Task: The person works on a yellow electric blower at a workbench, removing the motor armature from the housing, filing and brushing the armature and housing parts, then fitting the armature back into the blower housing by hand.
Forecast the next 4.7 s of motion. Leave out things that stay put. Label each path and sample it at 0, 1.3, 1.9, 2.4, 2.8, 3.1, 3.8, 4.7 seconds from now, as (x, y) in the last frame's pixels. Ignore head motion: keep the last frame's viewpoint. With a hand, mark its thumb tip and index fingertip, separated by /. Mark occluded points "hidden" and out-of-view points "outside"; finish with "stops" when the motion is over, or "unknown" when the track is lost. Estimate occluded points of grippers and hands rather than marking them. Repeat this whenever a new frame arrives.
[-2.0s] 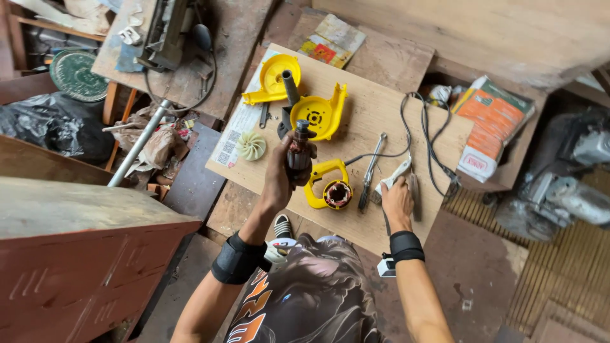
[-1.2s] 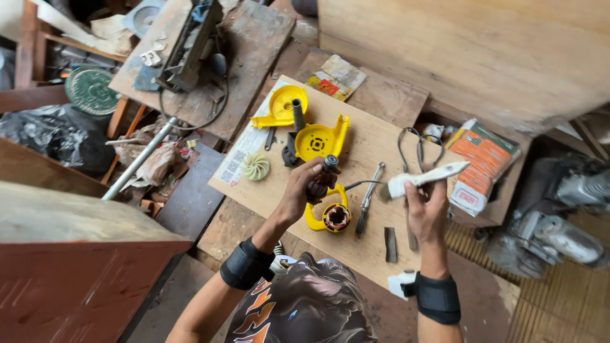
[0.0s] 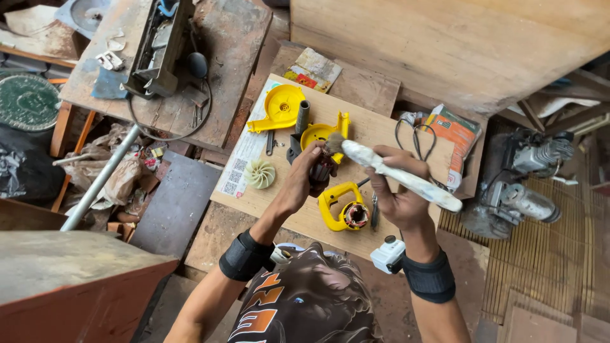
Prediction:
motor armature: (321, 166) (322, 163) (326, 180) (332, 184) (328, 190) (321, 189) (369, 186) (368, 180)
white paintbrush: (393, 173) (391, 178) (392, 191) (406, 211) (395, 229) (384, 221) (427, 193) (430, 194)
left hand: (316, 148)/(330, 150) (332, 182)/(321, 145) (326, 204)/(320, 159) (323, 209)/(329, 159) (320, 208)/(328, 165) (321, 192)/(314, 164) (322, 205)/(321, 172) (325, 190)/(326, 164)
right hand: (369, 170)/(388, 157) (360, 171)/(375, 142) (345, 194)/(366, 174) (354, 202)/(378, 181) (337, 216)/(362, 192) (337, 214)/(358, 185) (399, 197)/(403, 175) (400, 193)/(407, 173)

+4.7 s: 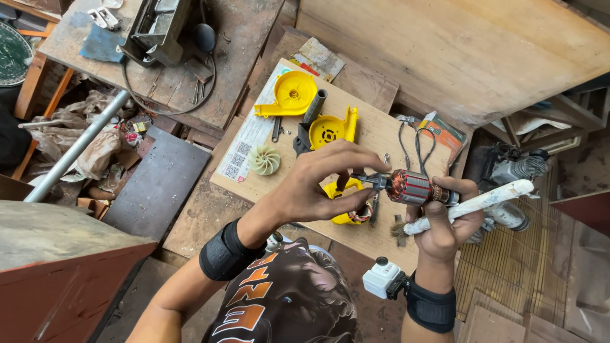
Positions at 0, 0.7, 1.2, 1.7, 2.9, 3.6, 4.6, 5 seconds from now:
motor armature: (409, 188) (414, 185) (401, 178) (359, 189) (346, 196) (341, 199) (349, 195) (345, 193)
white paintbrush: (465, 207) (468, 206) (427, 196) (396, 223) (362, 196) stops
yellow blower motor housing with handle and cord: (347, 203) (347, 203) (347, 203) (347, 203) (339, 184) (331, 187) (340, 182) (326, 184)
left hand: (368, 193)/(377, 168) (373, 182)/(377, 166) (399, 165)/(398, 157) (366, 186)/(363, 181) (352, 195)/(355, 188) (335, 195)/(343, 187) (347, 198)/(353, 186) (336, 213)/(332, 181)
right hand: (436, 203)/(440, 183) (434, 199)/(444, 182) (398, 196)/(409, 183) (389, 217)/(387, 218) (347, 207)/(348, 198) (335, 208)/(340, 200) (344, 209)/(353, 185) (344, 196)/(344, 189)

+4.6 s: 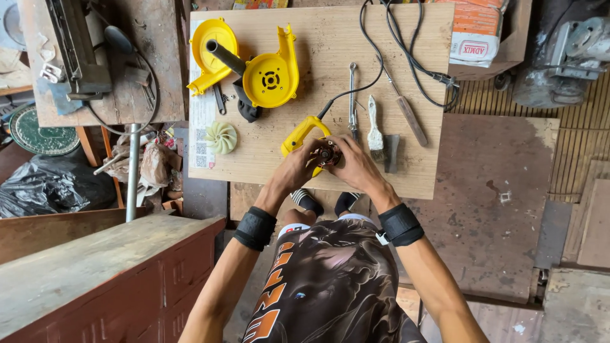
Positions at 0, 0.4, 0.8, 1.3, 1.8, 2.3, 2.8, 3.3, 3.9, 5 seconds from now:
yellow blower motor housing with handle and cord: (309, 145) (296, 150) (294, 151) stops
left hand: (322, 161)/(324, 143) (324, 175)/(306, 141) (325, 172)/(311, 144) (326, 172)/(309, 146) (325, 171)/(310, 147) (325, 170)/(310, 147) (325, 169)/(310, 140) (328, 167)/(308, 142) (328, 166)/(311, 140) (332, 168)/(313, 139)
right hand: (326, 171)/(329, 138) (322, 157)/(324, 144) (319, 157)/(321, 139) (318, 155)/(319, 141) (318, 159)/(314, 144) (316, 163)/(311, 152) (328, 161)/(313, 154) (331, 159)/(315, 153) (310, 169)/(314, 146) (316, 166)/(320, 144)

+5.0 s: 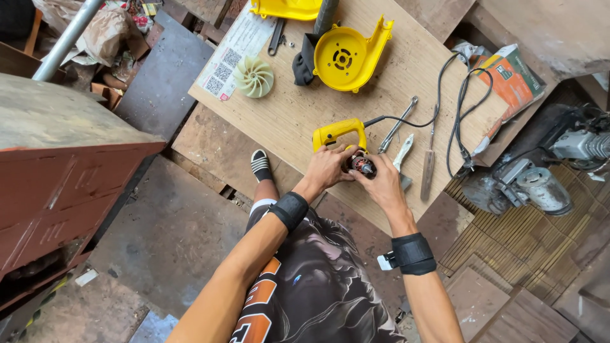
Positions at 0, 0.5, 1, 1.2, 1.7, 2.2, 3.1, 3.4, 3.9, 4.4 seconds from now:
motor armature: (364, 167) (376, 163) (402, 166) (377, 172) (370, 172) (379, 176) (396, 184) (397, 174) (368, 169) (364, 165)
yellow blower motor housing with handle and cord: (341, 144) (341, 145) (344, 144) (344, 144) (346, 145) (341, 145) (343, 157) (343, 157) (335, 153) (336, 152)
left hand: (355, 180)/(355, 145) (359, 179)/(354, 147) (353, 164)/(346, 150) (353, 160)/(343, 154) (356, 157)/(347, 156) (355, 159)/(344, 159) (357, 167)/(346, 165) (359, 164)/(346, 163) (353, 158)/(347, 157) (344, 164)/(346, 156)
right hand: (352, 172)/(366, 155) (365, 164)/(377, 153) (392, 165)/(394, 164) (360, 172)/(372, 172) (359, 174)/(369, 166) (357, 165)/(366, 173) (382, 181)/(389, 184) (380, 175)/(395, 167) (353, 180)/(365, 161) (352, 180)/(359, 160)

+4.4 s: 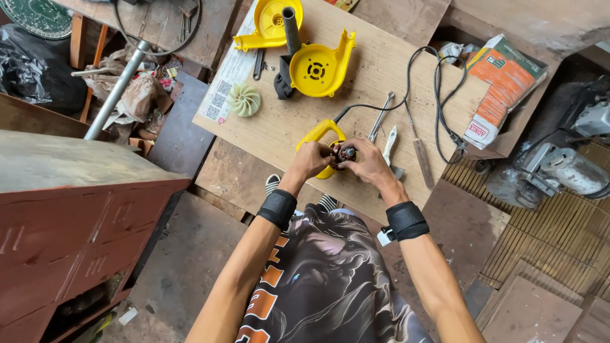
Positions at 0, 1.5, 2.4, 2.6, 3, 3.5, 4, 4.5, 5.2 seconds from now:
yellow blower motor housing with handle and cord: (321, 148) (327, 152) (323, 152) (323, 151) (323, 151) (323, 149) (323, 149) (329, 150) (336, 150)
left hand: (331, 157)/(332, 151) (340, 147)/(330, 151) (332, 155)/(333, 151) (333, 154)/(333, 150) (334, 154)/(333, 150) (335, 153)/(334, 150) (335, 153)/(333, 150) (339, 163)/(333, 149) (344, 179)/(338, 138)
right hand: (338, 168)/(340, 149) (345, 164)/(343, 146) (344, 164)/(339, 146) (343, 163)/(339, 145) (342, 162)/(343, 143) (341, 162)/(341, 145) (343, 164)/(343, 139) (343, 161)/(351, 147) (393, 151)/(392, 147)

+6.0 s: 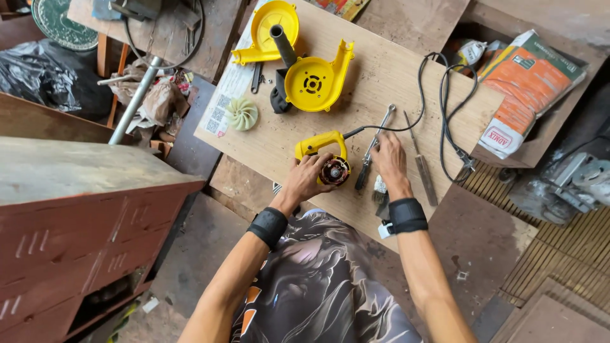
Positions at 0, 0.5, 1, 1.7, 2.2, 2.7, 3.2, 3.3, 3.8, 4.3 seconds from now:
motor armature: (335, 171) (331, 173) (336, 176) (343, 187) (342, 189) (337, 187) (343, 186) (342, 187) (345, 190) (348, 194)
yellow blower motor housing with handle and cord: (323, 159) (319, 160) (323, 162) (329, 173) (334, 181) (327, 176) (332, 177) (331, 176) (333, 176) (336, 181)
left hand: (335, 190)/(330, 154) (331, 188)/(326, 160) (331, 194)/(328, 162) (343, 174)/(347, 170) (350, 179)/(351, 172) (345, 181)/(350, 177) (328, 184)/(346, 167) (323, 197)/(341, 166) (319, 205)/(329, 179) (318, 206)/(329, 187)
right hand: (374, 148)/(378, 135) (345, 172)/(342, 163) (343, 175)/(344, 165) (382, 186)/(387, 179) (379, 178)/(382, 165) (375, 173)/(376, 168) (374, 191)/(376, 184) (364, 198)/(366, 191) (341, 200)/(345, 196) (342, 203)/(346, 200)

